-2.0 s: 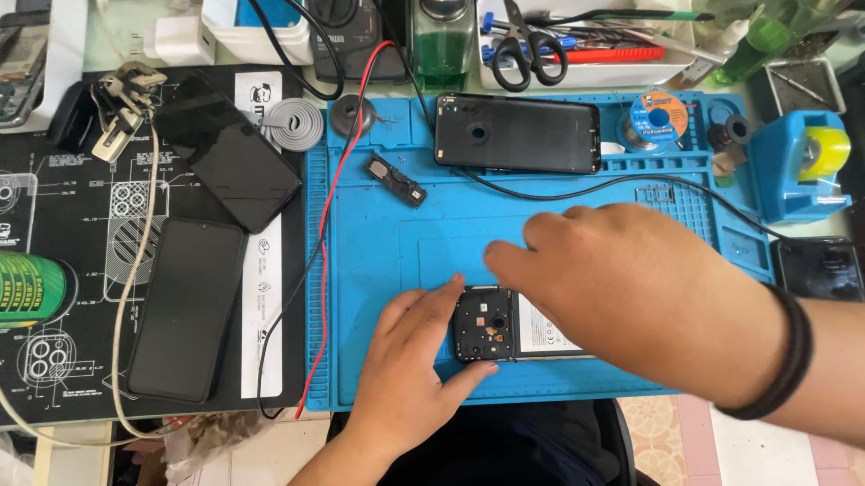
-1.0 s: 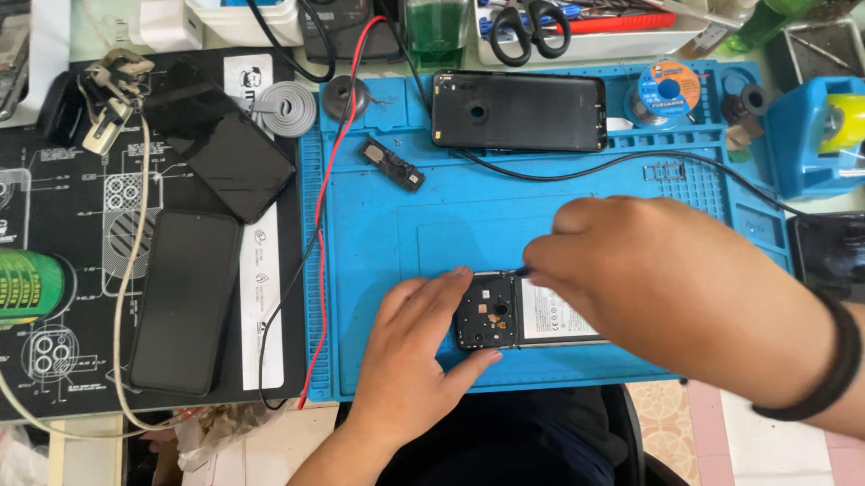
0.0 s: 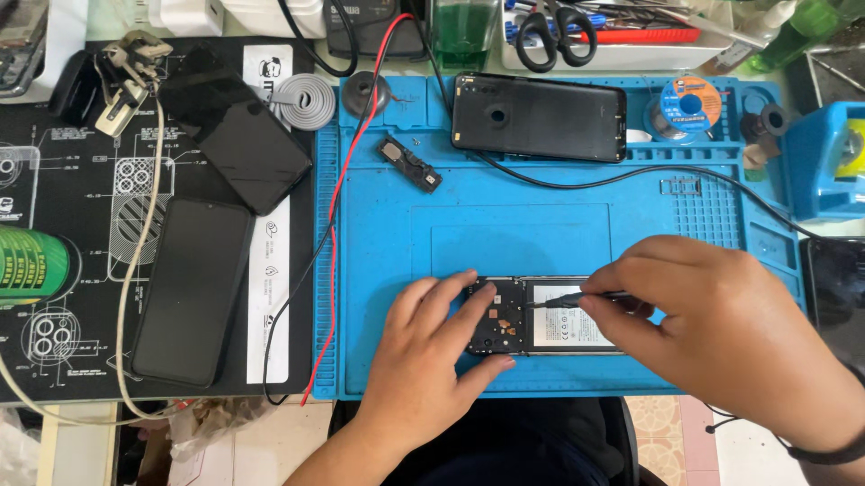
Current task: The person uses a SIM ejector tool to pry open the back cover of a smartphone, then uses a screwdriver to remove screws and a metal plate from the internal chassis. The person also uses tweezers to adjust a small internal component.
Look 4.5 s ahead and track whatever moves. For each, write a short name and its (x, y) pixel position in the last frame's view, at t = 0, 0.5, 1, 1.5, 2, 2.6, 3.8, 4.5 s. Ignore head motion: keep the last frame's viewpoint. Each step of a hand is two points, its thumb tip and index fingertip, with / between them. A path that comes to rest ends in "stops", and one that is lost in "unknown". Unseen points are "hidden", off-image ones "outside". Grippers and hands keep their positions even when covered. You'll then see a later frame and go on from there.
grey precision screwdriver: (597, 298) hidden hidden hidden (581, 305) (596, 321) hidden (557, 327)
left hand: (507, 366)/(486, 292) (505, 363)/(489, 298) (505, 365)/(487, 298) (506, 366)/(488, 302) (482, 339)/(473, 321) (504, 364)/(481, 292) (493, 359)/(478, 294) (502, 363)/(482, 298)
right hand: (598, 310)/(604, 297) (575, 339)/(555, 321) (606, 341)/(531, 300) (590, 350)/(557, 315) (588, 307)/(591, 297) (600, 326)/(616, 317) (594, 375)/(542, 331) (600, 369)/(564, 331)

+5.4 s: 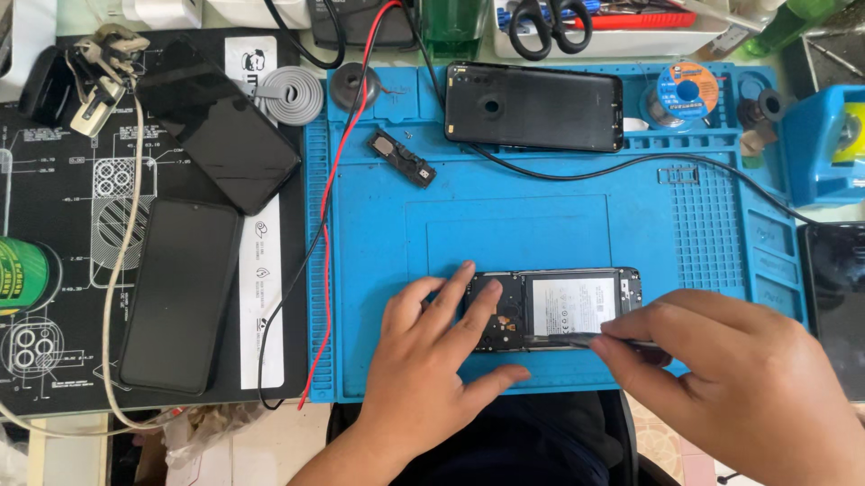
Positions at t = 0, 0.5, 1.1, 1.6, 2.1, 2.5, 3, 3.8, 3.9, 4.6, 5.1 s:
grey precision screwdriver: (601, 343) (566, 346) (584, 331) (598, 317) (585, 327) (561, 330) (557, 329) (551, 327) (550, 327) (556, 325) (534, 297)
left hand: (520, 373)/(493, 290) (507, 359)/(487, 287) (508, 361)/(487, 294) (506, 351)/(500, 326) (497, 339)/(496, 315) (511, 362)/(487, 287) (502, 356)/(485, 288) (505, 358)/(483, 293) (505, 357)/(482, 293) (503, 351)/(490, 302) (503, 357)/(464, 264)
right hand: (606, 352)/(619, 336) (588, 384)/(604, 362) (607, 386)/(567, 337) (618, 327)/(623, 306) (609, 350)/(610, 327) (586, 356)/(582, 336) (557, 366)/(546, 338) (579, 368)/(552, 335) (603, 359)/(563, 339) (591, 356)/(578, 337) (549, 323)/(546, 302)

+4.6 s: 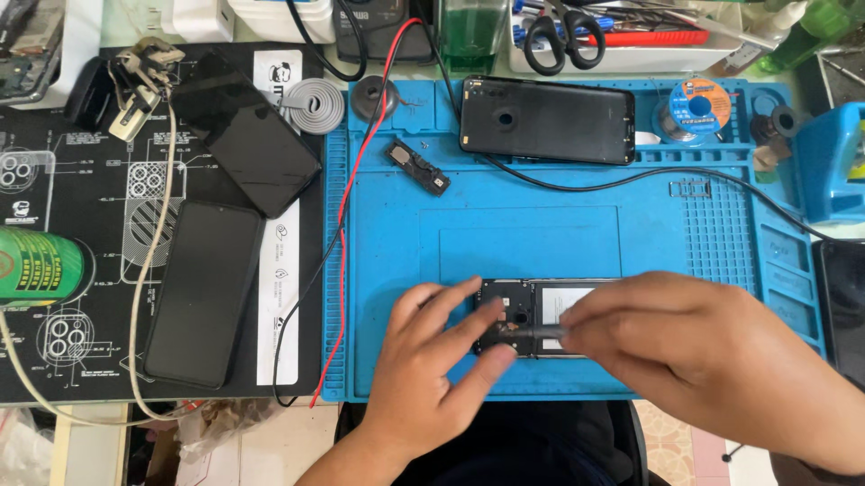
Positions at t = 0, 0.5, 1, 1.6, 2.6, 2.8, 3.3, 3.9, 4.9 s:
grey precision screwdriver: (562, 332) (540, 304) hidden hidden (557, 271) (543, 272) hidden hidden (559, 300)
left hand: (509, 357)/(497, 308) (510, 364)/(472, 270) (507, 361)/(469, 273) (511, 361)/(472, 276) (515, 365)/(464, 262) (511, 363)/(463, 263) (510, 364)/(463, 266) (510, 362)/(461, 263) (488, 328)/(477, 295)
right hand: (597, 365)/(583, 345) (555, 330)/(552, 310) (533, 333)/(485, 289) (565, 323)/(543, 301) (552, 277)/(568, 267) (537, 280)/(556, 268) (530, 305)/(484, 275) (533, 297)/(508, 265) (577, 321)/(574, 299)

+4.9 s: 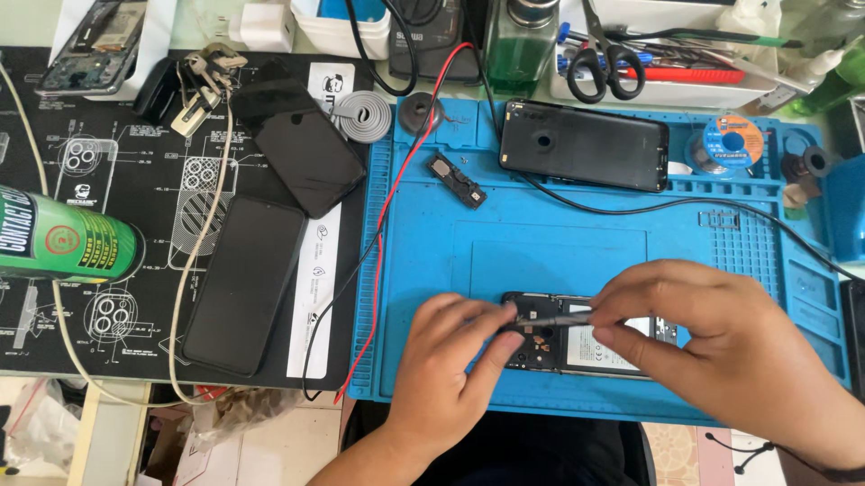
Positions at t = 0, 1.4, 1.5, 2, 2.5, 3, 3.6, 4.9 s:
grey precision screwdriver: (589, 319) hidden hidden hidden hidden (601, 306) (580, 335) hidden
left hand: (517, 341)/(507, 308) (530, 380)/(487, 272) (529, 380)/(487, 273) (528, 379)/(485, 274) (530, 379)/(488, 276) (509, 346)/(501, 321) (533, 382)/(510, 297) (527, 377)/(501, 287)
right hand: (606, 341)/(604, 319) (543, 336)/(557, 320) (554, 340)/(556, 322) (554, 343)/(514, 299) (543, 340)/(520, 297) (619, 310)/(611, 293) (601, 351)/(594, 330) (559, 375)/(536, 331)

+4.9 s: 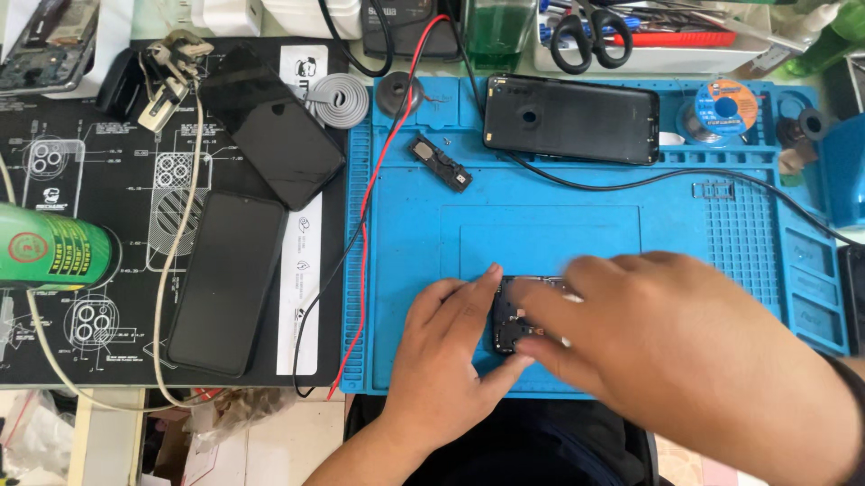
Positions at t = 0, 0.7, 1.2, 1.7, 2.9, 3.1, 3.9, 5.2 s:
grey precision screwdriver: hidden (567, 330) hidden hidden (595, 323) (593, 340) (549, 356) (612, 330)
left hand: (525, 359)/(494, 269) (529, 364)/(501, 271) (518, 362)/(499, 272) (512, 366)/(499, 276) (522, 345)/(517, 314) (539, 377)/(510, 287) (510, 360)/(499, 272) (527, 368)/(514, 311)
right hand: (557, 355)/(531, 312) (585, 347)/(578, 326) (555, 385)/(547, 361) (567, 378)/(524, 335) (610, 346)/(612, 322) (610, 355)/(612, 335) (582, 408)/(560, 377) (634, 350)/(629, 327)

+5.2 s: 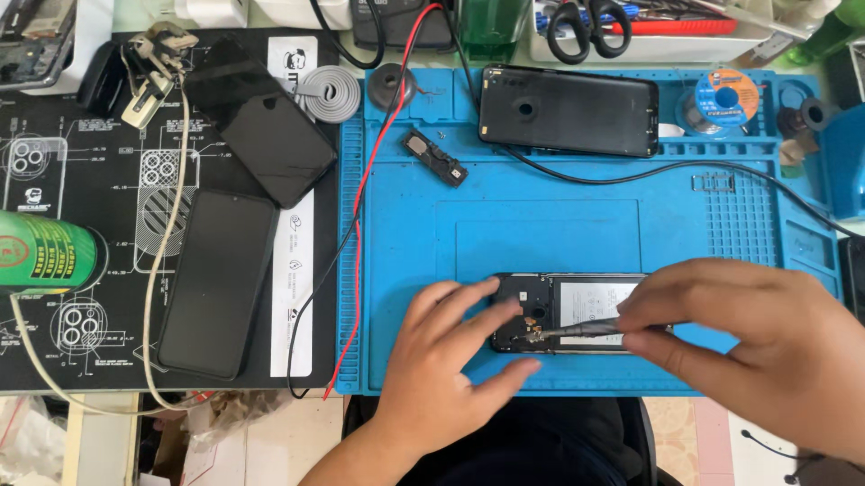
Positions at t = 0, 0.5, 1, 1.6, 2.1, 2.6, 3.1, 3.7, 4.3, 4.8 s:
grey precision screwdriver: (611, 327) (593, 321) (537, 320) (566, 308) (609, 294) (620, 234) (613, 242) stops
left hand: (525, 367)/(511, 309) (531, 355)/(518, 305) (523, 357)/(497, 269) (525, 359)/(499, 282) (507, 333)/(501, 310) (538, 368)/(489, 264) (527, 360)/(494, 265) (529, 360)/(498, 267) (537, 357)/(507, 271) (542, 355)/(510, 274)
right hand: (634, 347)/(629, 323) (609, 339)/(609, 317) (560, 343)/(567, 318) (612, 335)/(583, 317) (628, 293)/(625, 290) (644, 245)/(639, 227) (642, 311)/(583, 318) (654, 295)/(549, 304) (655, 302)/(548, 308) (667, 325)/(547, 326)

